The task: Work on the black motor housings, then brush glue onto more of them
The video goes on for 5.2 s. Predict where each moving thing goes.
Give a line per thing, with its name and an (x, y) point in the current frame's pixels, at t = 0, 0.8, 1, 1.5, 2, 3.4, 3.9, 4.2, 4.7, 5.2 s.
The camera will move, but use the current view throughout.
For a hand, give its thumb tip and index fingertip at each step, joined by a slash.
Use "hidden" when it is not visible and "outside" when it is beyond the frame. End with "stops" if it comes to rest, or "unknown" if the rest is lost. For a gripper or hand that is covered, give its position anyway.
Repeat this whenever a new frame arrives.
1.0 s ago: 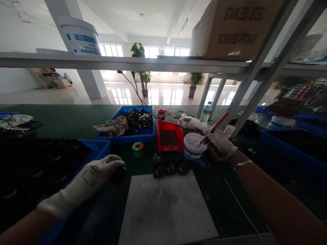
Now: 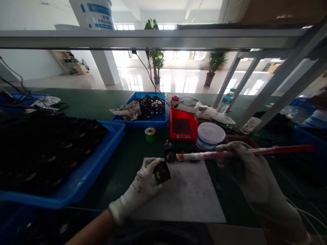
red-handled glue brush: (245, 152) (200, 213) (215, 213) (234, 175) (233, 190) hidden hidden hidden (232, 114) (218, 117)
black motor housing: (161, 173) (163, 174) (163, 179) (167, 186) (167, 187) (160, 157) stops
left hand: (159, 182)/(162, 160) (159, 186)/(162, 157) (156, 192)/(164, 159) (158, 197)/(171, 167) (159, 200)/(170, 170) (157, 166)/(155, 145) (90, 123)/(86, 119) (92, 120)/(88, 115) (158, 170)/(167, 170) (155, 199)/(161, 170)
right hand: (232, 142)/(224, 148) (196, 213)/(190, 214) (204, 212)/(199, 219) (203, 166)/(199, 177) (202, 174)/(197, 186) unknown

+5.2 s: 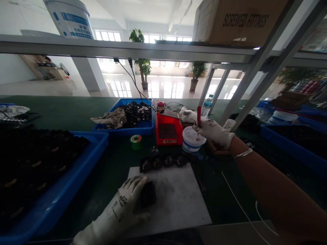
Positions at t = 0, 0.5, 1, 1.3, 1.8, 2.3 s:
red-handled glue brush: (199, 121) (209, 118) (209, 161) (200, 184) (196, 196) (200, 184)
black motor housing: (147, 195) (148, 194) (144, 184) (144, 184) (141, 185) (147, 200)
left hand: (143, 212)/(148, 179) (142, 204)/(146, 180) (145, 193)/(140, 170) (147, 193)/(139, 170) (142, 197)/(136, 170) (143, 213)/(153, 179)
right hand: (190, 128)/(193, 127) (198, 121)/(201, 124) (204, 148)/(199, 157) (188, 172)/(187, 175) (179, 181)/(178, 189) (158, 199)/(163, 203)

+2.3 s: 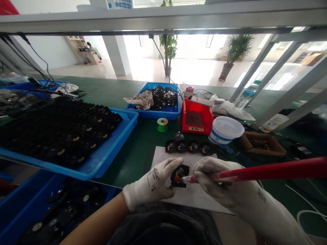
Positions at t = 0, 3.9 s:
red-handled glue brush: (250, 174) (275, 132)
black motor housing: (179, 176) (162, 146)
left hand: (170, 186)/(184, 160) (174, 173)/(169, 149)
right hand: (195, 177)/(200, 182) (272, 119)/(254, 130)

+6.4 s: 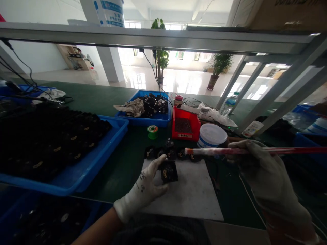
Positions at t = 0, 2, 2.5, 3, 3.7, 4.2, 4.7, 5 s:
red-handled glue brush: hidden hidden hidden (235, 116) (246, 118) (240, 157) (213, 192) (212, 201)
black motor housing: (169, 171) (197, 168) stops
black motor housing: hidden hidden hidden (122, 171) (158, 177) (162, 169) (164, 170) (163, 172)
left hand: (165, 182)/(165, 156) (184, 177)/(179, 154) (73, 155)/(69, 151) (110, 164)/(129, 162) (151, 190)/(155, 167) (158, 177)/(157, 155) (162, 180)/(160, 153) (159, 183)/(159, 154)

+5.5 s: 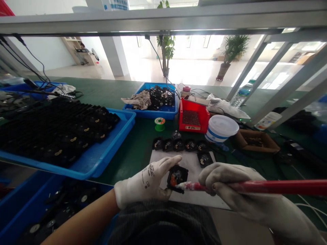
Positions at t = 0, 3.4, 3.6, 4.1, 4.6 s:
red-handled glue brush: (250, 187) hidden (269, 132) (236, 182) (240, 177)
black motor housing: (177, 178) (192, 158) stops
left hand: (170, 190)/(181, 156) (165, 169)/(164, 150) (170, 168)/(165, 146) (174, 169)/(165, 144) (173, 178)/(166, 145)

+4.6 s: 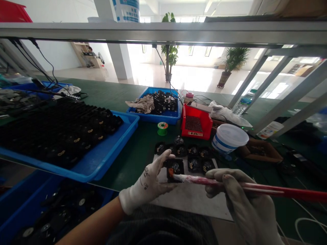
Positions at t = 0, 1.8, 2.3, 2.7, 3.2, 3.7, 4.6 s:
red-handled glue brush: (248, 188) hidden (265, 114) (253, 116) (265, 129) (255, 158) (229, 212)
black motor housing: (175, 169) (182, 165) (182, 165) (182, 165) (182, 165) hidden hidden
black motor housing: hidden hidden (134, 142) (165, 180) (163, 176) (169, 167) (169, 172)
left hand: (176, 184)/(170, 150) (112, 126)/(109, 122) (123, 136)/(136, 135) (158, 171)/(172, 169) (159, 181)/(163, 161) (172, 176)/(167, 150) (168, 184)/(172, 151)

